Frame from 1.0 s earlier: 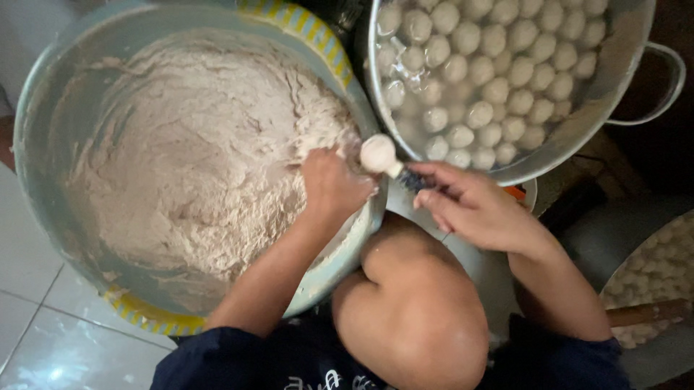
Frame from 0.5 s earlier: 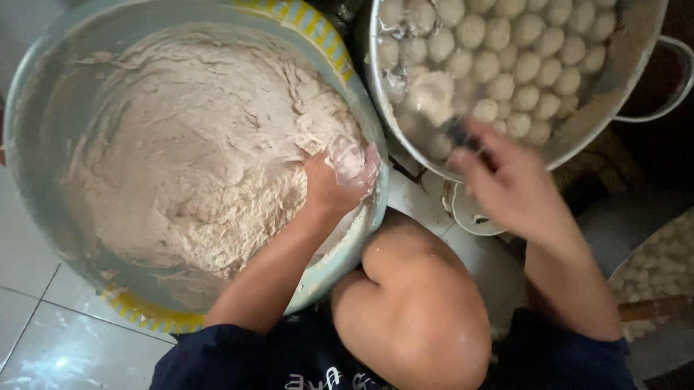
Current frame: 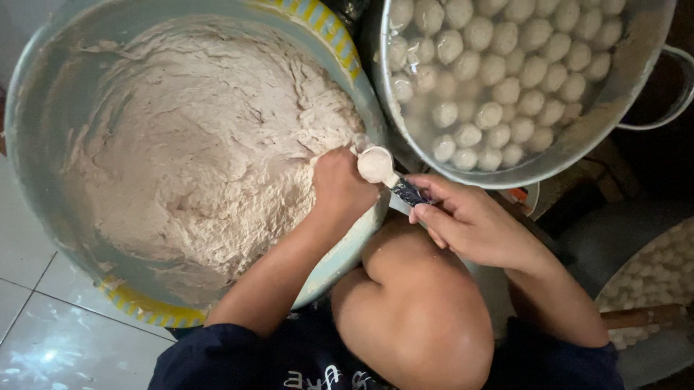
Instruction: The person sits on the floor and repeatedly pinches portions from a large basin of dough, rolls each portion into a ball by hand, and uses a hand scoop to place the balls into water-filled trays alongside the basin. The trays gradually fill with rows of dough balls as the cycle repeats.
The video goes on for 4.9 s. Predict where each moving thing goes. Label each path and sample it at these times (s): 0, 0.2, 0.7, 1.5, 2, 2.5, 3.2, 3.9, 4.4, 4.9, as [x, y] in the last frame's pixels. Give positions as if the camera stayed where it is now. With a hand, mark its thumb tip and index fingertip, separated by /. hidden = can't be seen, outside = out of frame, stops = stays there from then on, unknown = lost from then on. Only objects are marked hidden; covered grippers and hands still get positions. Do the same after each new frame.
small scoop with black handle: [394, 181] [411, 152] [455, 88] [450, 103] [401, 174] [413, 161] [412, 166] [480, 75] [558, 122] outside
dough ball: [375, 165] [393, 131] [414, 59] hidden hidden hidden hidden hidden hidden hidden
dough ball: hidden hidden [352, 158] [439, 80] [435, 71] hidden hidden hidden hidden hidden
dough ball: hidden hidden hidden hidden [365, 166] [396, 142] [436, 94] hidden hidden hidden
left hand: [382, 179]/[367, 167] [358, 177]/[348, 168] [375, 147]/[365, 154] [370, 159]/[349, 161] [382, 172]/[371, 157] [369, 175]/[357, 162] [385, 168]/[372, 164] [323, 195]/[291, 186] [281, 199]/[250, 186] [235, 209]/[200, 179]
right hand: [417, 211]/[399, 183] [440, 187]/[424, 154] [462, 125]/[463, 91] [462, 144]/[454, 107] [423, 205]/[416, 167] [441, 195]/[425, 161] [433, 201]/[427, 162] [487, 106]/[501, 66] [535, 149]/[552, 131] [670, 182]/outside

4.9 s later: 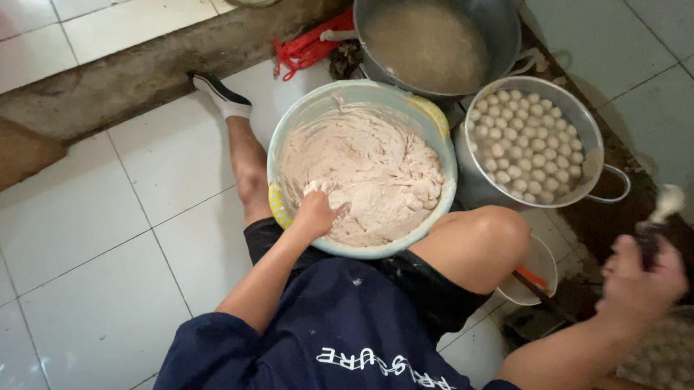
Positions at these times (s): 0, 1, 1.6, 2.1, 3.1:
small scoop with black handle: [655, 222] hidden outside [686, 278] hidden
left hand: [352, 205]/[339, 184] [301, 178]/[292, 152] [316, 163]/[308, 140] [298, 157]/[293, 142] [317, 133]/[310, 115]

